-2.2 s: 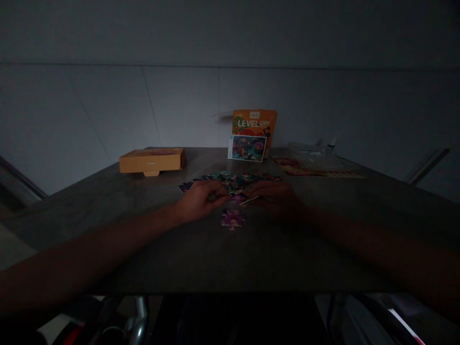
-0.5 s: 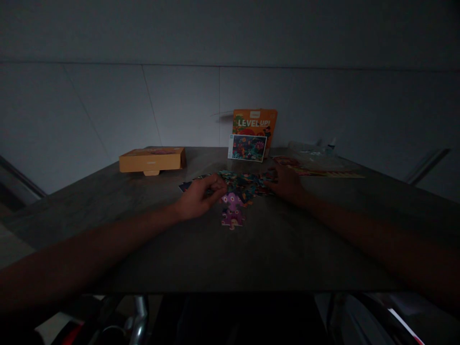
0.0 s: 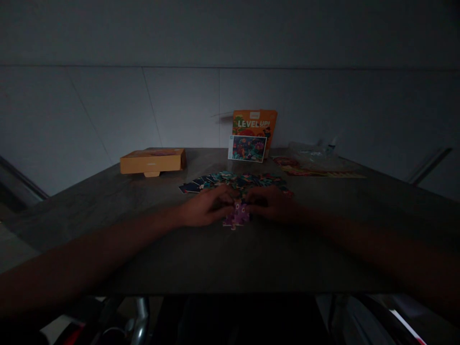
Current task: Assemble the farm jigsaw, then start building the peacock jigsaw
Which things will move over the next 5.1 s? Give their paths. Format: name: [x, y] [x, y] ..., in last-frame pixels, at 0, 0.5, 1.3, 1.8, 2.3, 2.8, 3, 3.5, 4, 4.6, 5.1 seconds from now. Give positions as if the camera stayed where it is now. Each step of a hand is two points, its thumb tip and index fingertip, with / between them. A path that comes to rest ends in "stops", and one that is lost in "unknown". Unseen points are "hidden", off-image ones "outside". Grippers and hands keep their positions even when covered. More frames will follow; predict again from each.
purple jigsaw piece with ring pattern: [241, 212] [249, 219] [246, 217] stops
left hand: [234, 212]/[237, 204] [231, 226]/[237, 221] [231, 226]/[237, 221] [231, 225]/[240, 222] [232, 225]/[241, 222] [232, 224]/[246, 228] [232, 225]/[246, 228] [229, 220]/[241, 224] [226, 216]/[237, 221] [230, 230]/[232, 221] [231, 228]/[232, 221]
right hand: [244, 210]/[246, 208] [252, 216]/[254, 214] [250, 222]/[245, 209] [249, 222]/[243, 211] [250, 222]/[243, 211] [250, 223]/[244, 212] [250, 222]/[244, 212] [253, 220]/[247, 218] [255, 224]/[249, 225] [255, 221]/[249, 215] [257, 226]/[250, 225]

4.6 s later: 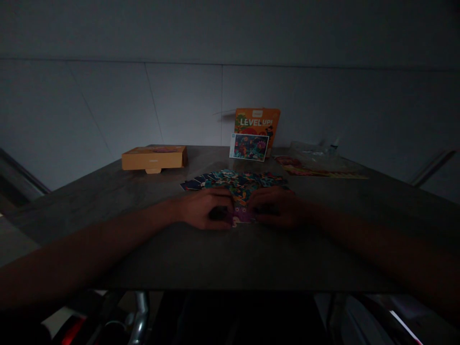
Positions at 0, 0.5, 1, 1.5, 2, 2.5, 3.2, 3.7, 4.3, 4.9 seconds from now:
dark blue jigsaw piece: [189, 185] [189, 185] [189, 185] [198, 182] [205, 180] [194, 181] [189, 181] [184, 181] stops
left hand: [230, 229]/[233, 219] [231, 226]/[233, 219] [228, 213]/[230, 209] [214, 189]/[210, 187] [214, 185]/[206, 180] [202, 186]/[195, 185] [190, 174]/[192, 169] [222, 197]/[222, 195] [225, 205]/[234, 203] [222, 196]/[221, 188]
right hand: [256, 219]/[250, 214] [258, 225]/[251, 223] [259, 225]/[258, 226] [260, 223]/[258, 224] [261, 221]/[259, 224] [260, 220]/[258, 222] [260, 220]/[258, 222] [251, 203]/[244, 195] [252, 197]/[247, 191] [254, 197]/[248, 195]

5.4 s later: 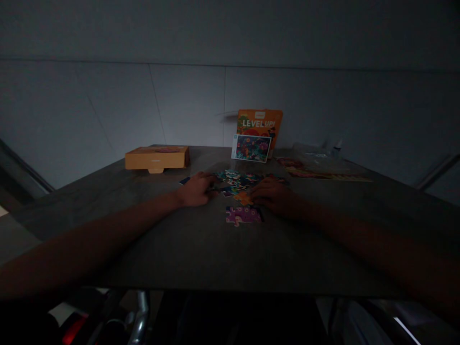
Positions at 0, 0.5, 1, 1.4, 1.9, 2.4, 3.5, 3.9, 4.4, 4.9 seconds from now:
left hand: [216, 193]/[219, 186] [210, 186]/[207, 181] [213, 187]/[203, 187] [219, 192]/[227, 175] [227, 195]/[238, 185] [217, 190]/[218, 184] [228, 222]/[235, 216] [227, 225]/[235, 217] stops
right hand: [254, 201]/[249, 202] [252, 200]/[249, 202] [258, 188]/[251, 191] [258, 189]/[250, 186] [258, 190]/[250, 184] [266, 197]/[264, 189] [263, 200]/[257, 201] [262, 200]/[255, 201] [258, 199]/[255, 200] [263, 203]/[257, 200]

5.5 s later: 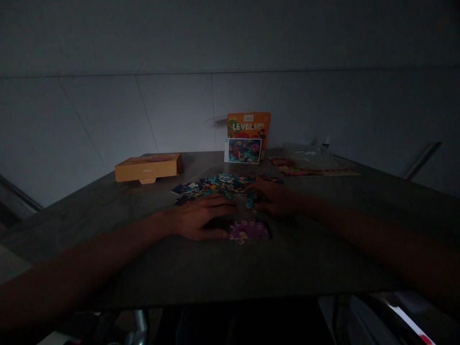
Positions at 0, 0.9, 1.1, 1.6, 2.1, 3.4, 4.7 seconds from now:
teal and navy jigsaw piece: [252, 203] [243, 202] [240, 201] [239, 202] [238, 210] stops
left hand: [228, 237]/[241, 213] [227, 225]/[239, 210] [226, 220]/[237, 206] [226, 218]/[234, 208] [226, 220]/[234, 217] [231, 219]/[235, 215] [230, 216]/[234, 215]
right hand: [255, 208]/[244, 192] [250, 198]/[237, 191] [249, 201]/[235, 193] [248, 205]/[236, 196] [245, 217]/[242, 209] [246, 212]/[244, 211] [247, 215]/[242, 213]

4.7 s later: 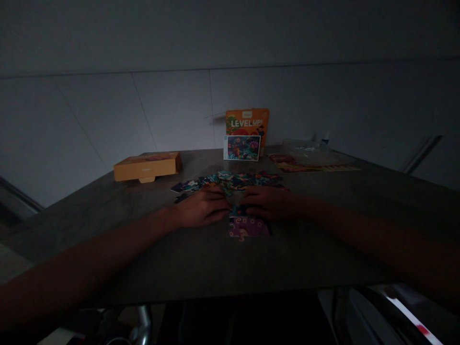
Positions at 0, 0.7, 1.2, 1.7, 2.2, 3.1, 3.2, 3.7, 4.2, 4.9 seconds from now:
purple jigsaw piece with ring pattern: [259, 227] [259, 227] [259, 227] [259, 227] [260, 227] [258, 226] [256, 226] [254, 225] [252, 225] [250, 223]
teal and navy jigsaw piece: [238, 211] [240, 211] [238, 211] [240, 211] [241, 211] [239, 204] [241, 203] [242, 202] [236, 207] [218, 211]
left hand: [229, 213]/[233, 212] [220, 215]/[239, 222] [222, 212]/[236, 213] [229, 223]/[238, 218] [227, 225]/[237, 227] [228, 228]/[233, 226] [227, 231]/[230, 227] [226, 237]/[229, 220] [225, 213]/[237, 210] [217, 217]/[227, 210]
right hand: [246, 212]/[241, 210] [246, 212]/[241, 210] [248, 210]/[245, 209] [248, 211]/[239, 210] [249, 210]/[239, 214] [249, 207]/[245, 203] [250, 203]/[245, 200] [250, 201]/[246, 201] [246, 205]/[239, 200] [250, 235]/[248, 217]

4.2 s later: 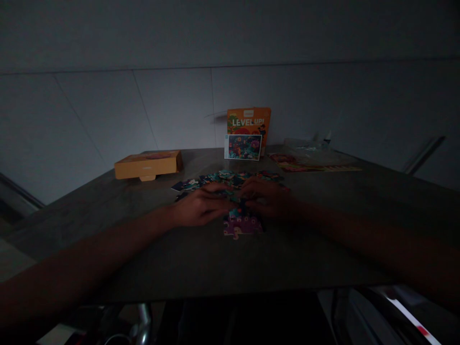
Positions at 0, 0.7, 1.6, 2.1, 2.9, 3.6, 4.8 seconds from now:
teal and navy jigsaw piece: [236, 206] [219, 210] [220, 219] stops
left hand: [226, 212]/[237, 209] [217, 216]/[228, 209] [216, 229]/[221, 213] [219, 229]/[222, 215] [221, 228]/[230, 219] [222, 229]/[230, 224] [222, 228]/[227, 230]
right hand: [247, 204]/[240, 199] [250, 235]/[249, 217] [250, 228]/[254, 214] [250, 227]/[254, 214] [251, 228]/[255, 215] [253, 228]/[245, 221] [255, 226]/[253, 229]

